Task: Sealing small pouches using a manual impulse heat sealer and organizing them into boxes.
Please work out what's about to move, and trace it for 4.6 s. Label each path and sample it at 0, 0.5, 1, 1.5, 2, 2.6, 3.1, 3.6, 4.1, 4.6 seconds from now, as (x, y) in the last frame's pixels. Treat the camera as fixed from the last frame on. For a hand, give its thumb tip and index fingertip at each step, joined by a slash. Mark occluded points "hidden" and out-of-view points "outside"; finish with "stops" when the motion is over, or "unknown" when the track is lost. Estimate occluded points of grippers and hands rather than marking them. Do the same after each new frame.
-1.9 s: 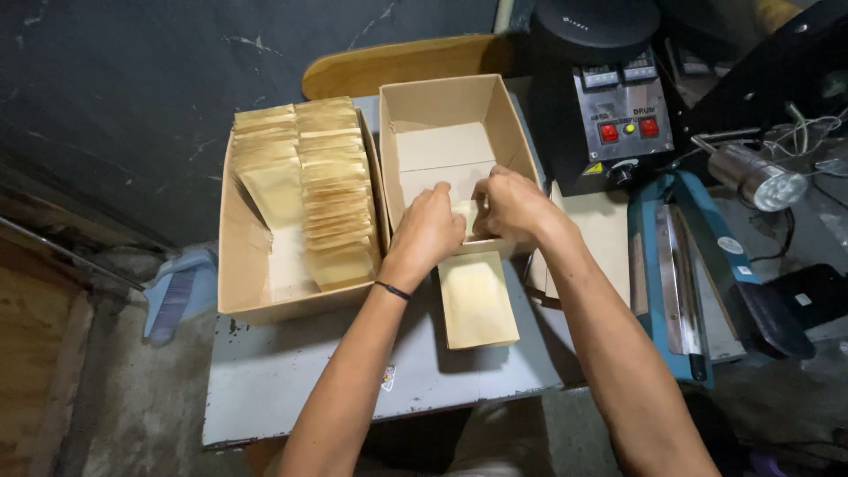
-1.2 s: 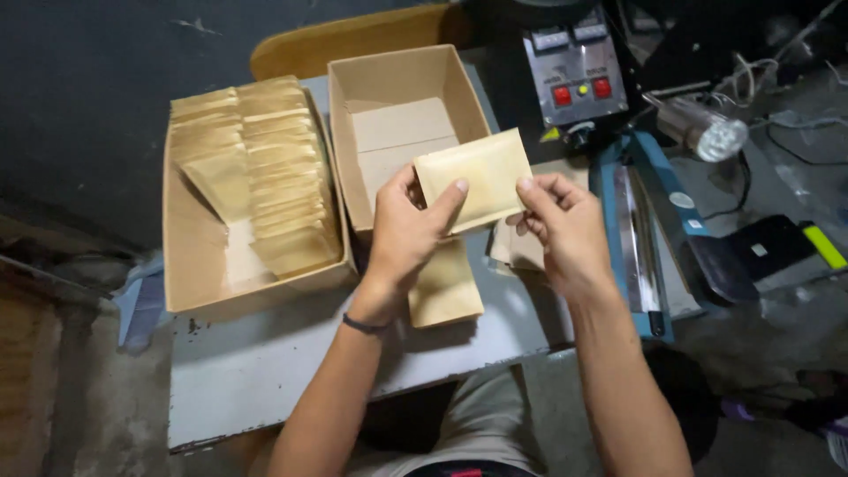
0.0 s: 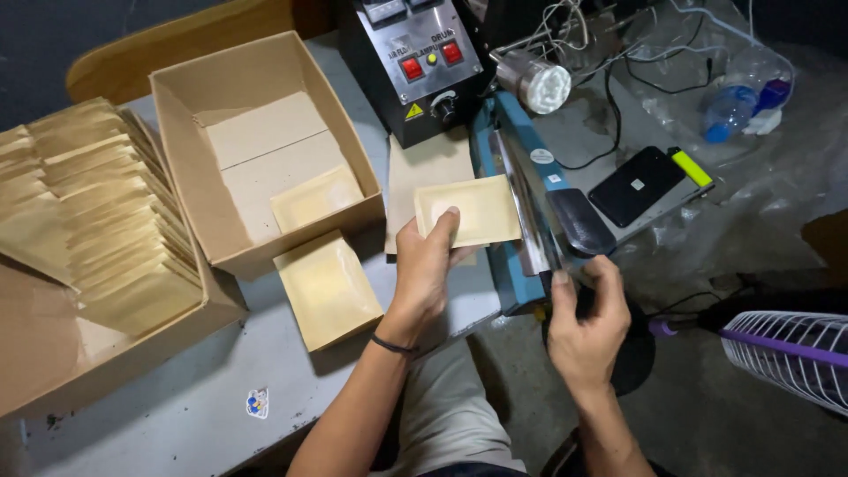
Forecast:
blue heat sealer lever arm with black handle: (550, 174) (550, 174) (550, 174) (547, 176) (538, 196) (538, 198) (539, 199) (539, 198) (550, 176) (539, 197)
left hand: (453, 212)/(455, 199) (467, 203)/(459, 204) (472, 203)/(465, 203) (469, 211)/(469, 198) (473, 205)/(466, 202) (456, 202)/(466, 204) (455, 199)/(468, 208) (470, 213)/(466, 214) stops
right hand: (565, 277)/(577, 273) (571, 279)/(568, 269) (593, 245)/(573, 241) (585, 239)/(574, 223) (547, 267)/(550, 256) (549, 274)/(549, 263) (553, 275)/(552, 265) (558, 269)/(553, 261) (597, 224)/(568, 217) (570, 254)/(552, 246)

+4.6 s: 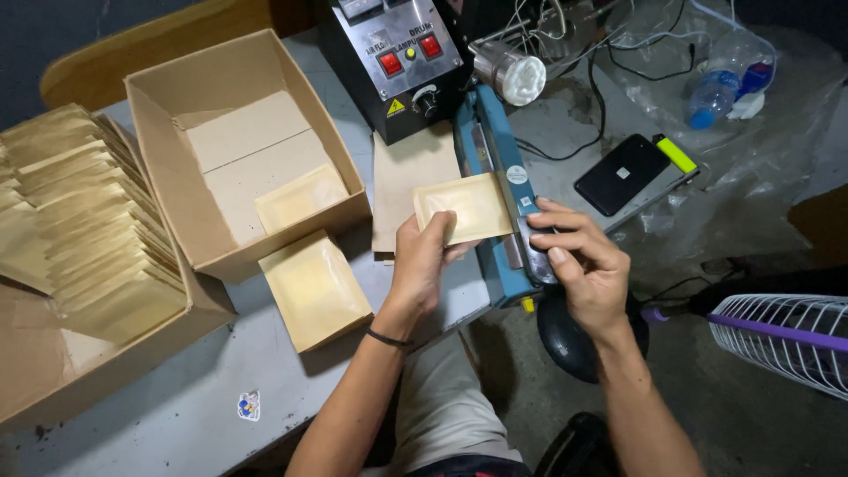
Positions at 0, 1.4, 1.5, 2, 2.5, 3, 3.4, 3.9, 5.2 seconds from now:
tan paper pouch: (465, 209) (453, 207) (442, 209) (388, 257) (349, 276) (308, 288) (306, 288) (315, 290) (315, 290)
blue heat sealer lever arm with black handle: (521, 189) (532, 166) stops
left hand: (451, 210)/(447, 207) (440, 212)/(435, 204) (432, 214)/(427, 203) (375, 263)/(375, 245) (346, 322)/(330, 297) (283, 323)/(247, 311) (285, 326)/(252, 322) (203, 329)/(228, 294) (205, 352)/(218, 320)
right hand: (550, 246)/(533, 239) (586, 228)/(559, 206) (554, 284)/(541, 259) (401, 260)/(411, 212) (371, 298)/(376, 277) (320, 306)/(343, 275) (321, 311)/(346, 283) (333, 271)/(328, 236) (361, 266)/(350, 276)

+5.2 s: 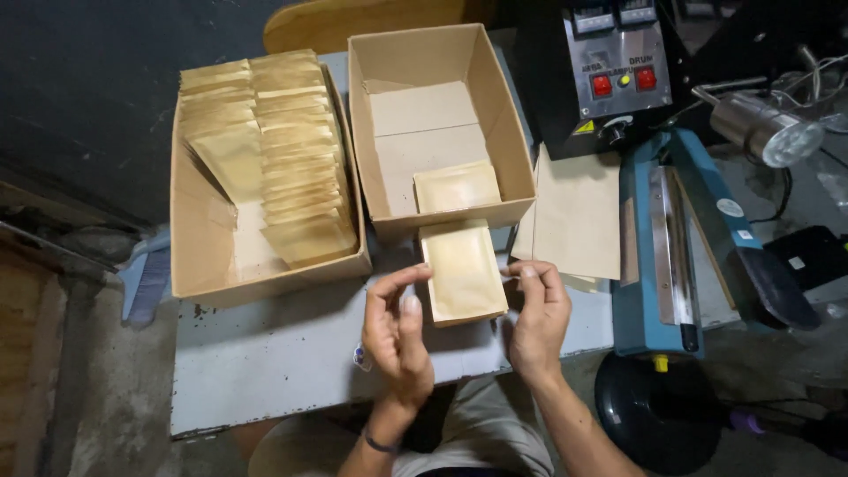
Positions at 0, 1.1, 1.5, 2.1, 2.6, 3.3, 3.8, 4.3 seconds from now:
tan paper pouch: (456, 188) (458, 188) (458, 188) (514, 191) (577, 224) (601, 234) (624, 245) (629, 246)
left hand: (409, 301)/(417, 276) (447, 191)/(434, 162) (450, 193)/(445, 176) (521, 189)/(492, 176) (585, 225)/(571, 229) (620, 233)/(600, 230) (639, 243)/(621, 239) (648, 245)/(629, 242)
right hand: (529, 269)/(511, 274) (489, 157)/(478, 152) (484, 147)/(473, 141) (559, 193)/(552, 206) (652, 249)/(631, 266) (655, 321)/(660, 331) (717, 319)/(699, 314) (729, 315)/(700, 329)

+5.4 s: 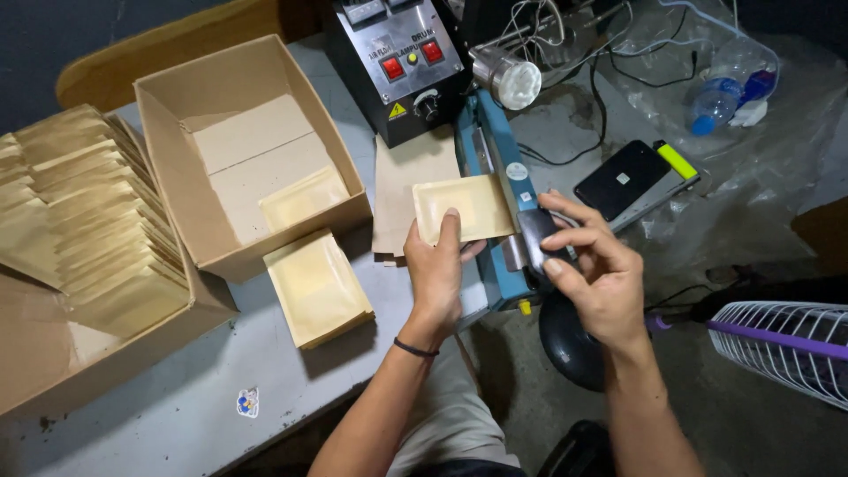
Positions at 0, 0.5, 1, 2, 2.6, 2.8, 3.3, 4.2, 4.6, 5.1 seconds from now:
left hand: (451, 206)/(447, 206) (452, 208)/(448, 209) (452, 207)/(447, 206) (422, 208)/(450, 211) (457, 213)/(451, 210) (457, 215)/(451, 209) (457, 214)/(451, 208) (425, 203)/(446, 207) (422, 202)/(445, 209) (449, 219)/(442, 209)
right hand: (543, 258)/(545, 242) (544, 273)/(540, 255) (542, 277)/(540, 257) (544, 276)/(542, 258) (545, 273)/(544, 257) (553, 265)/(549, 250) (555, 248)/(547, 229) (544, 274)/(538, 253) (545, 274)/(539, 253) (580, 249)/(548, 215)

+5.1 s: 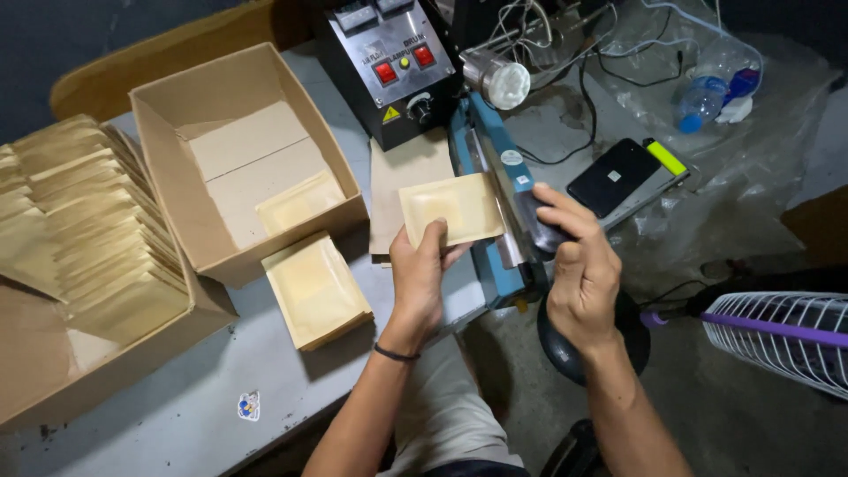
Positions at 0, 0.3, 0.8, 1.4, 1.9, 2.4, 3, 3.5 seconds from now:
tan paper pouch: (450, 211) (429, 214) (387, 241) (336, 242) (298, 284) (286, 294) stops
left hand: (443, 218)/(436, 208) (418, 225)/(417, 205) (389, 250)/(389, 235) (344, 285)/(324, 258) (303, 326)/(284, 302) (273, 323)/(243, 309) (201, 325)/(229, 293) (247, 323)/(244, 288)
right hand: (569, 240)/(538, 210) (524, 310)/(516, 294) (410, 243)/(414, 191) (367, 263)/(371, 249) (321, 308)/(332, 259) (307, 308)/(325, 261) (337, 269)/(333, 234) (321, 292)/(329, 250)

